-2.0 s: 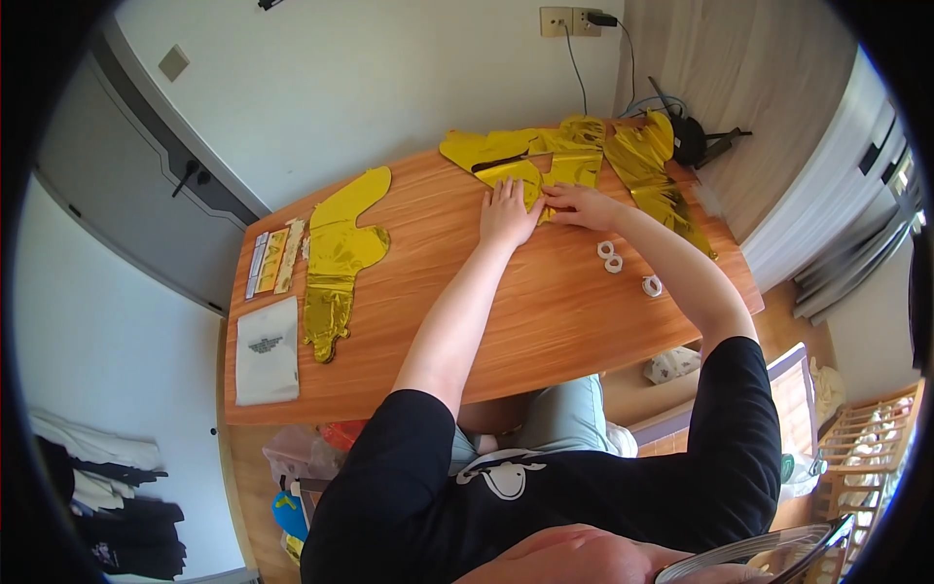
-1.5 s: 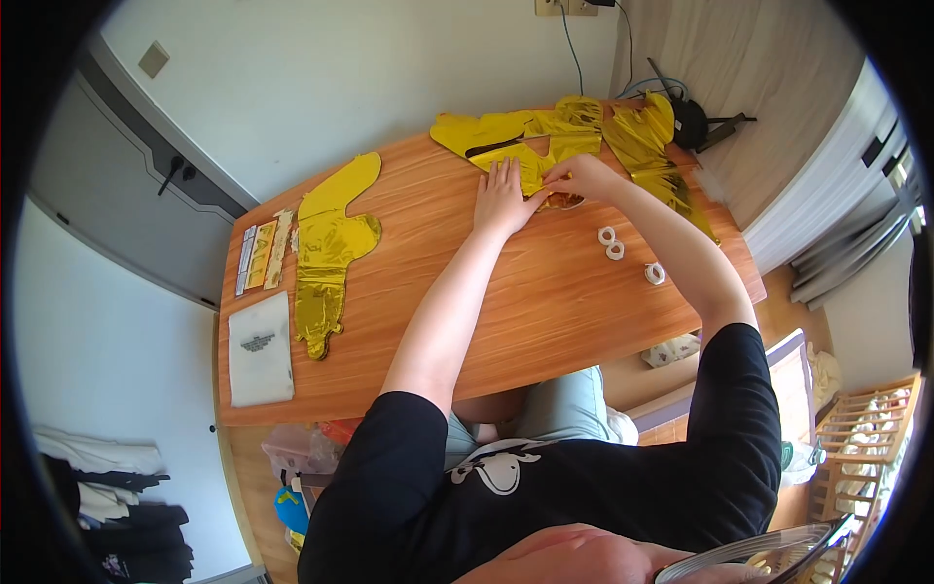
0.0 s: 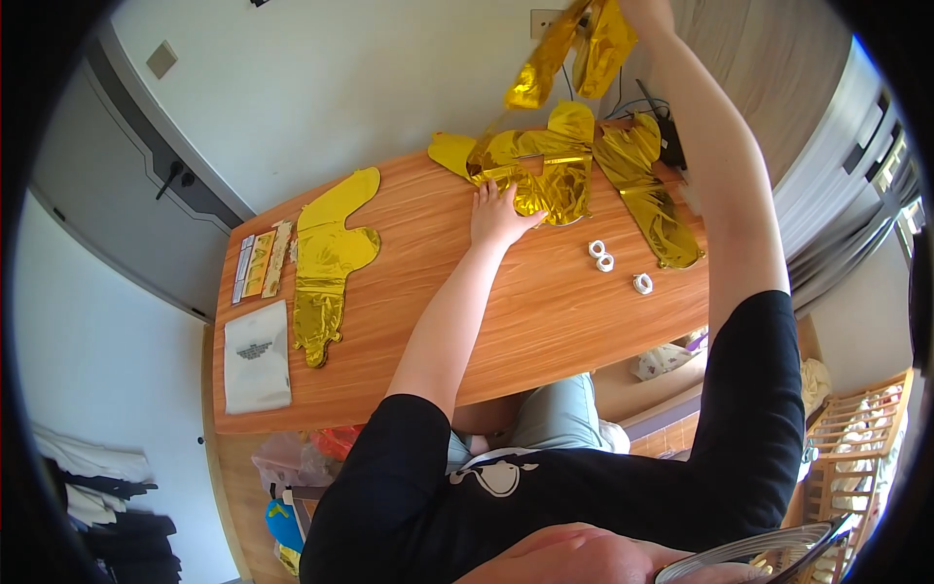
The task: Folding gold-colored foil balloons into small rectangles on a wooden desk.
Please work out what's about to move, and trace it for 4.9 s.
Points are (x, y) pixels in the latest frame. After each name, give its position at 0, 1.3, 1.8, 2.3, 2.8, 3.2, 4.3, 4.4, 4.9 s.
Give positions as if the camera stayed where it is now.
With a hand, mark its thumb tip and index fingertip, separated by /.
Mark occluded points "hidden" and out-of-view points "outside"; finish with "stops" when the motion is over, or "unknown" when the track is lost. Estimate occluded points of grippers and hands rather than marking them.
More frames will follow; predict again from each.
gold foil letter A balloon: (581, 47) (560, 467) (495, 342) (456, 335) (437, 336) (413, 341) (413, 341) (413, 341) (400, 326)
gold foil letter T balloon: (569, 161) (569, 161) (569, 161) (569, 161) (569, 161) (569, 161) (415, 88) (416, 85) (490, 297)
right hand: outside (536, 328)/(548, 269) (483, 217)/(493, 197) (517, 343)/(505, 303) (516, 314)/(499, 273) (387, 330)/(375, 308) (447, 59)/(442, 58) (411, 77)/(410, 75) (501, 412)/(482, 395)

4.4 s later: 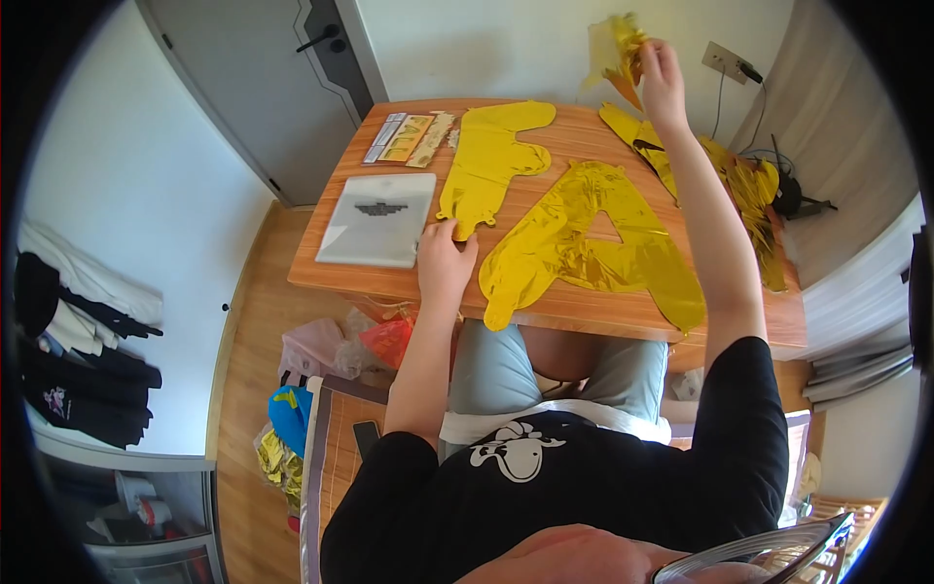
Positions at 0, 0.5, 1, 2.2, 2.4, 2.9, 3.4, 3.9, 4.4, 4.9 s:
gold foil letter A balloon: (587, 245) (564, 233) (554, 240) (573, 206) stops
gold foil letter T balloon: (620, 55) (617, 252) (603, 248) (608, 216) stops
gold foil letter Y balloon: (759, 219) (759, 219) (759, 219) (748, 219) (751, 212) (749, 211) (753, 213) (752, 210) (753, 218) (813, 142)
left hand: (471, 237)/(455, 221) (524, 287)/(524, 261) (517, 287)/(519, 256) (751, 265)/(748, 258) (756, 266)/(753, 253) (756, 277)/(754, 264) (761, 266)/(755, 260) (765, 270)/(767, 247) (755, 282)/(761, 257) (764, 279)/(758, 239)
right hand: (653, 49)/(647, 46) (623, 343)/(611, 322) (621, 321)/(614, 296) (759, 268)/(761, 269) (762, 264)/(763, 267) (766, 256)/(764, 259) (770, 279)/(772, 268) (772, 267)/(773, 270) (779, 228)/(782, 229) unknown

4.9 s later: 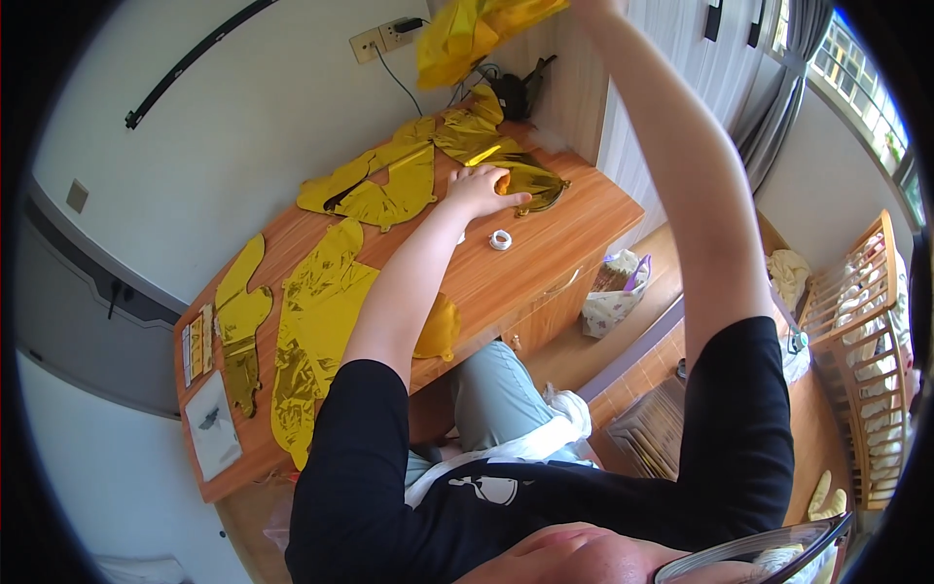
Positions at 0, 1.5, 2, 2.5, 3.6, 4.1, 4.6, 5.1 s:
gold foil letter Y balloon: (474, 29) (621, 484) (612, 335) hidden (330, 335) stops
left hand: (531, 202)/(505, 169) outside outside (250, 511)/(274, 488) (330, 330)/(300, 298) (345, 340)/(318, 297) (339, 333)/(311, 291) outside
right hand: outside (691, 432)/(663, 450) (619, 261)/(558, 129) unknown

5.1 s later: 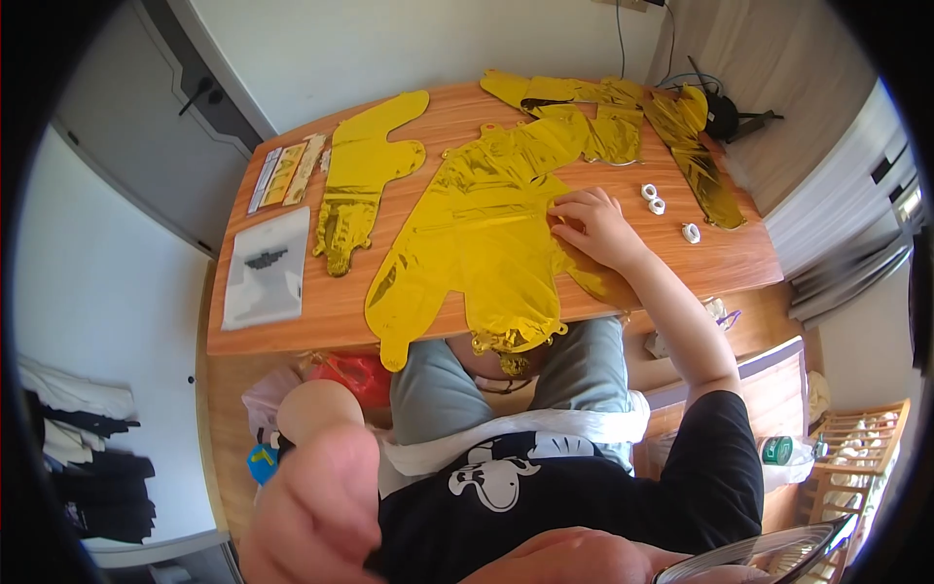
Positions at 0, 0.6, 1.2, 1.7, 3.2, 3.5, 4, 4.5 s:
left hand: outside (452, 289)/(448, 234) (416, 284)/(402, 232) (463, 219)/(454, 169) unknown
right hand: (560, 231)/(556, 214) (554, 229)/(550, 212) (551, 233)/(547, 214) (551, 230)/(548, 210) (557, 232)/(552, 210) (560, 221)/(555, 197) (540, 133)/(563, 117) (536, 147)/(547, 150)

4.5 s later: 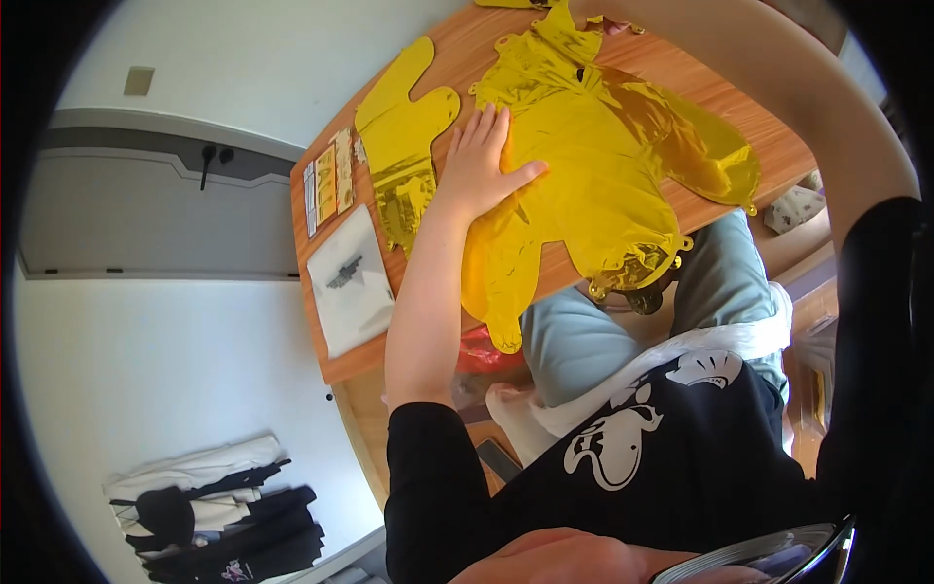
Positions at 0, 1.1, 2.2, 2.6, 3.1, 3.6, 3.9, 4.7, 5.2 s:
gold foil letter A balloon: (506, 255) (506, 255) (506, 255) (506, 255) (506, 255) (581, 181) (552, 190) (560, 191) (558, 197)
gold foil letter Y balloon: (584, 146) (581, 141) (586, 152) (585, 153) (577, 155) (583, 149) (565, 146) (531, 120) (529, 124)
right hand: (566, 42)/(580, 40) (526, 11)/(534, 10) (518, 75)/(513, 52) (514, 80)/(502, 44) (600, 65)/(617, 32) (703, 146)/(704, 98) (626, 208)/(582, 154) (585, 120)/(574, 94) (574, 115)/(565, 103)

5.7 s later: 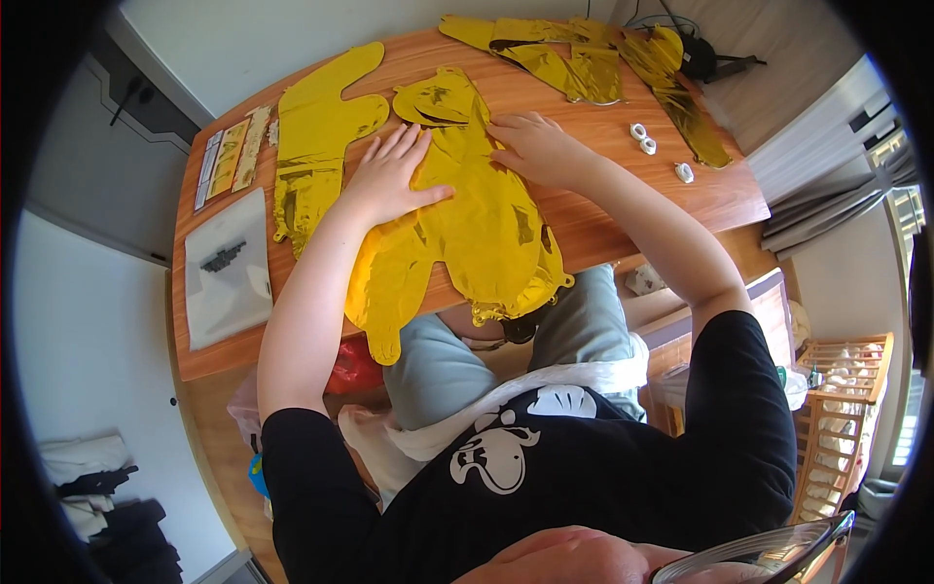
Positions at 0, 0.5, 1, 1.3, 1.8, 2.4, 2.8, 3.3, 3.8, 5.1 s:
gold foil letter A balloon: (460, 234) (461, 236) (460, 236) (459, 230) (440, 227) (434, 228) (436, 229) (443, 224) (413, 208) (432, 223)
right hand: (495, 158)/(490, 129) (480, 186)/(480, 127) stops

